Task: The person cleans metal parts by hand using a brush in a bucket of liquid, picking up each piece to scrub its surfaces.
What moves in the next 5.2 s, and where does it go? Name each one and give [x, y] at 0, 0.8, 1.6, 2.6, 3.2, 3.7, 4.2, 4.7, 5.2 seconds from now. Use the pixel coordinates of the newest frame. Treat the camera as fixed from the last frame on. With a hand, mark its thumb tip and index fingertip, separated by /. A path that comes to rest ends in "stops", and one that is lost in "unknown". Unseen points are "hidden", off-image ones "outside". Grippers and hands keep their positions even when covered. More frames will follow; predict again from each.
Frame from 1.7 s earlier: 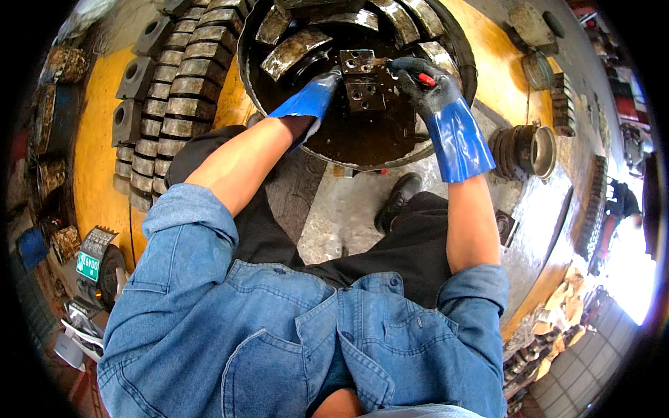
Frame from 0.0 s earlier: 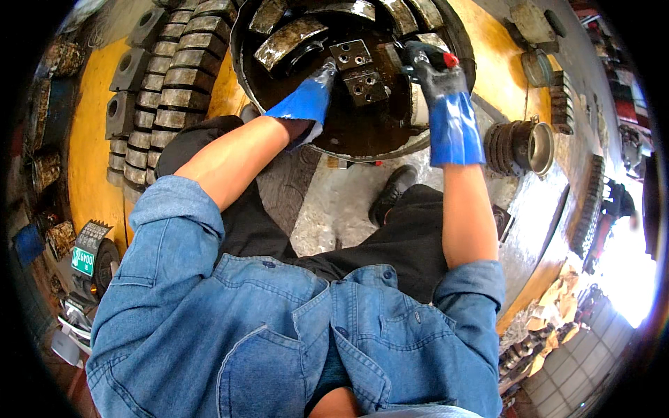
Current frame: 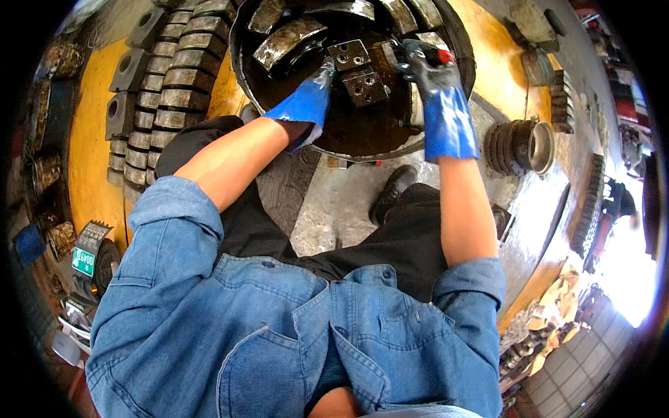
paintbrush with red-tipped handle: [406, 55] [402, 69] [400, 75] [397, 52] [384, 65] [371, 83] [387, 87] [412, 82] [401, 78]
left hand: [327, 67]/[336, 84] [330, 65]/[335, 91] [329, 68]/[326, 88] [329, 67]/[332, 94] [328, 63]/[343, 88] [330, 64]/[340, 91] [331, 67]/[334, 93] [343, 63]/[341, 28] [328, 66]/[367, 46]
right hand: [411, 59]/[411, 52] [393, 69]/[394, 64] [394, 71]/[392, 66] [388, 45]/[391, 44] [384, 68]/[384, 58] [384, 99]/[374, 84] [396, 107]/[388, 93] [415, 79]/[413, 71] [386, 73]/[391, 76]

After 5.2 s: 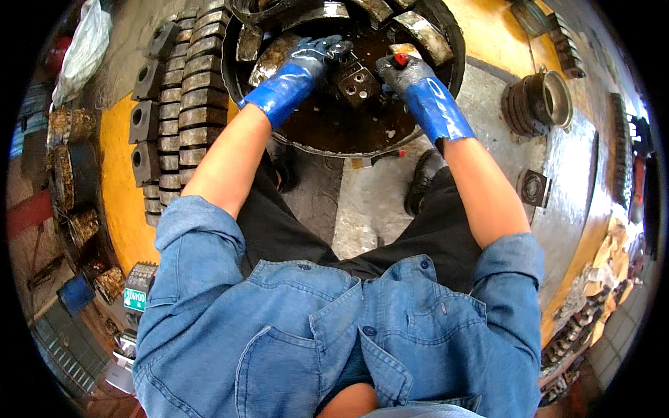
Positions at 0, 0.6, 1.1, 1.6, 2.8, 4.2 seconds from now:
paintbrush with red-tipped handle: [393, 65] [392, 59] [388, 51] [380, 63] [389, 49] [367, 42]
left hand: [322, 73]/[351, 44] [327, 74]/[349, 47] [318, 88]/[318, 42] [332, 96]/[324, 59] [344, 98]/[322, 55] [339, 98]/[320, 54]
right hand: [377, 65]/[383, 66] [376, 61]/[387, 61] [390, 44]/[388, 37] [388, 43]/[392, 45] [389, 36]/[385, 32] [358, 54]/[356, 50]

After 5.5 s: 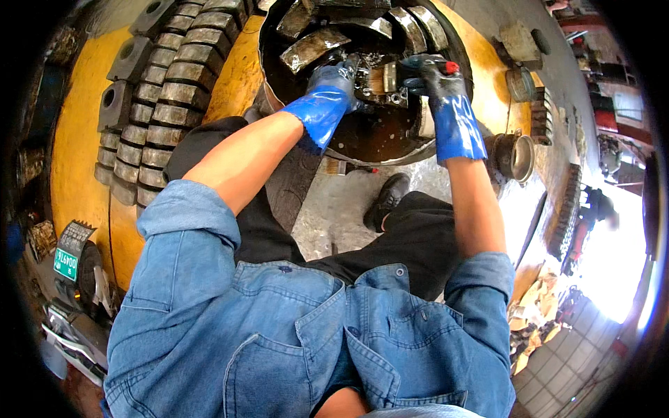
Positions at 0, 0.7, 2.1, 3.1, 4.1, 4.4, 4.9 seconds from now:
paintbrush with red-tipped handle: [403, 75] [413, 87] [403, 71] [423, 113] [422, 106] [417, 102] [410, 95]
left hand: [355, 103]/[354, 57] [353, 99]/[354, 58] [365, 109]/[347, 70] [343, 100]/[345, 61] [357, 95]/[362, 67] [366, 96]/[372, 70] [362, 101]/[370, 80]
right hand: [418, 58]/[410, 55] [435, 62]/[427, 58] [410, 70]/[408, 63] [429, 102]/[427, 97] [431, 93]/[427, 89] [422, 93]/[418, 88] [417, 88]/[414, 82]

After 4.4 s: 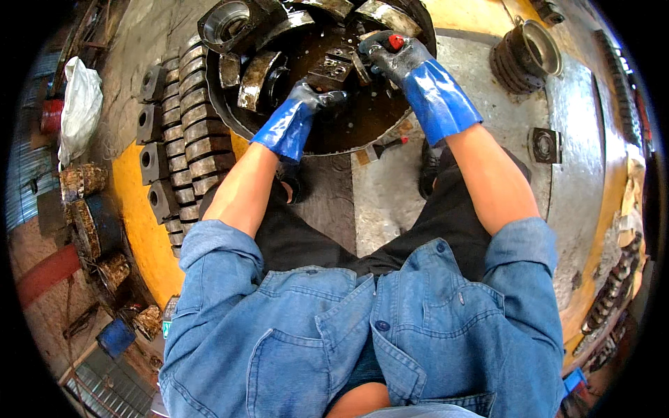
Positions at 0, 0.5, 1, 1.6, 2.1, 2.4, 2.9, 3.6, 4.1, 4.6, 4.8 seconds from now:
paintbrush with red-tipped handle: [371, 61] [367, 56] [357, 53] [354, 62] [359, 118] [358, 73] [355, 109] [369, 68] [365, 81] [353, 98] [354, 101]
curved metal block with bolt holes: [331, 71] [330, 77] [322, 81] [323, 80] [321, 78] [321, 81] [324, 79] [325, 90] [322, 77] [323, 68] [321, 68]
left hand: [333, 84]/[324, 58] [330, 92]/[327, 68] [313, 80]/[324, 76] [314, 85]/[319, 96] [313, 86]/[326, 96] [314, 88]/[329, 97] [315, 84]/[334, 91] [312, 79]/[326, 88] [315, 55]/[314, 67] [331, 76]/[320, 63] [330, 86]/[313, 67]
right hand: [367, 49]/[364, 46] [368, 45]/[364, 42] [358, 38]/[356, 39] [353, 54]/[353, 52] [350, 107]/[351, 110] [358, 69]/[355, 66] [345, 95]/[350, 96] [367, 57]/[363, 55] [363, 69]/[360, 67] [357, 102]/[349, 96] [355, 107]/[352, 98]

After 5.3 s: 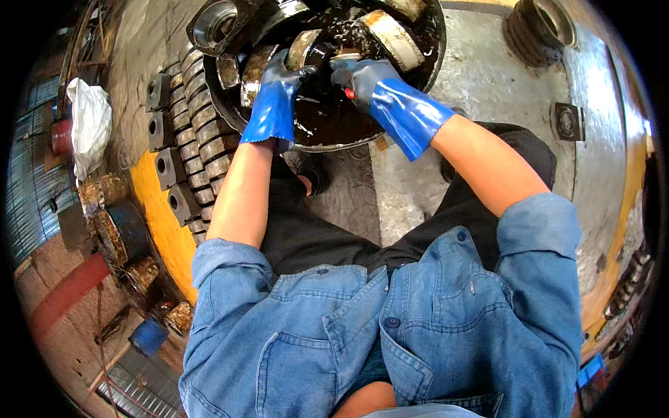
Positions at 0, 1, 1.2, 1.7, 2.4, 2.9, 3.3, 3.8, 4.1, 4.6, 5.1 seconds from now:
paintbrush with red-tipped handle: [346, 67] [350, 66] [347, 71] [364, 82] [347, 61] [348, 46] [358, 50] [345, 50] [349, 49] [347, 60] [345, 59]
curved metal block with bolt holes: [306, 53] [306, 52] [307, 53] [331, 57] [297, 54] stops
left hand: [294, 75]/[295, 57] [309, 75]/[300, 54] [306, 69]/[295, 47] [337, 72]/[327, 54] [314, 69]/[302, 51] [304, 78]/[294, 63] [302, 78]/[291, 66] [308, 79]/[297, 67] [310, 75]/[300, 64] [316, 67]/[306, 57] unknown
right hand: [353, 89]/[344, 82] [361, 49]/[357, 54] [355, 53]/[348, 57] [361, 110]/[353, 94] [369, 53]/[363, 51] [364, 37]/[356, 35] [373, 29]/[364, 29] [362, 32]/[353, 32] [364, 23]/[355, 25] [355, 55]/[345, 52] [350, 86]/[340, 73]

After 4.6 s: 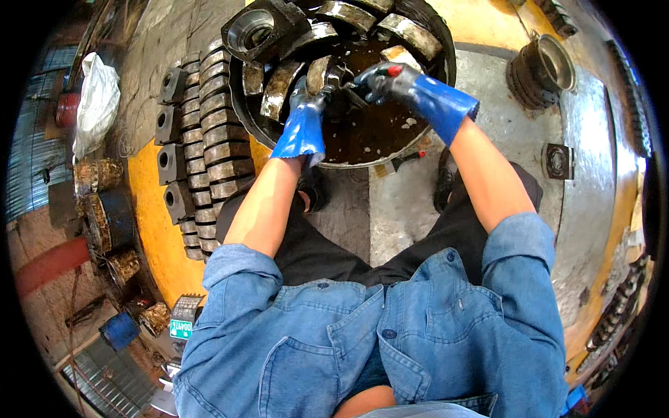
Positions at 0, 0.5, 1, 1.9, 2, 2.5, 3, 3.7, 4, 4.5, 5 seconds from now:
paintbrush with red-tipped handle: [365, 88] [364, 86] [361, 88] [390, 74] [382, 77] [375, 84] [384, 80] [386, 96] [399, 85] [382, 81] [386, 85]
curved metal block with bolt holes: [323, 76] [322, 76] [321, 76] [330, 68] [331, 69] [335, 68] [336, 70] [351, 75] [358, 78] [352, 102] [351, 100]
right hand: [372, 84]/[363, 80] [365, 113]/[357, 99] [368, 99]/[357, 92] [397, 72]/[386, 65] [394, 75]/[383, 70] [385, 104]/[373, 97] [398, 72]/[388, 66] [379, 98]/[370, 91] [405, 82]/[396, 74] [382, 75]/[377, 68] [383, 79]/[375, 74]

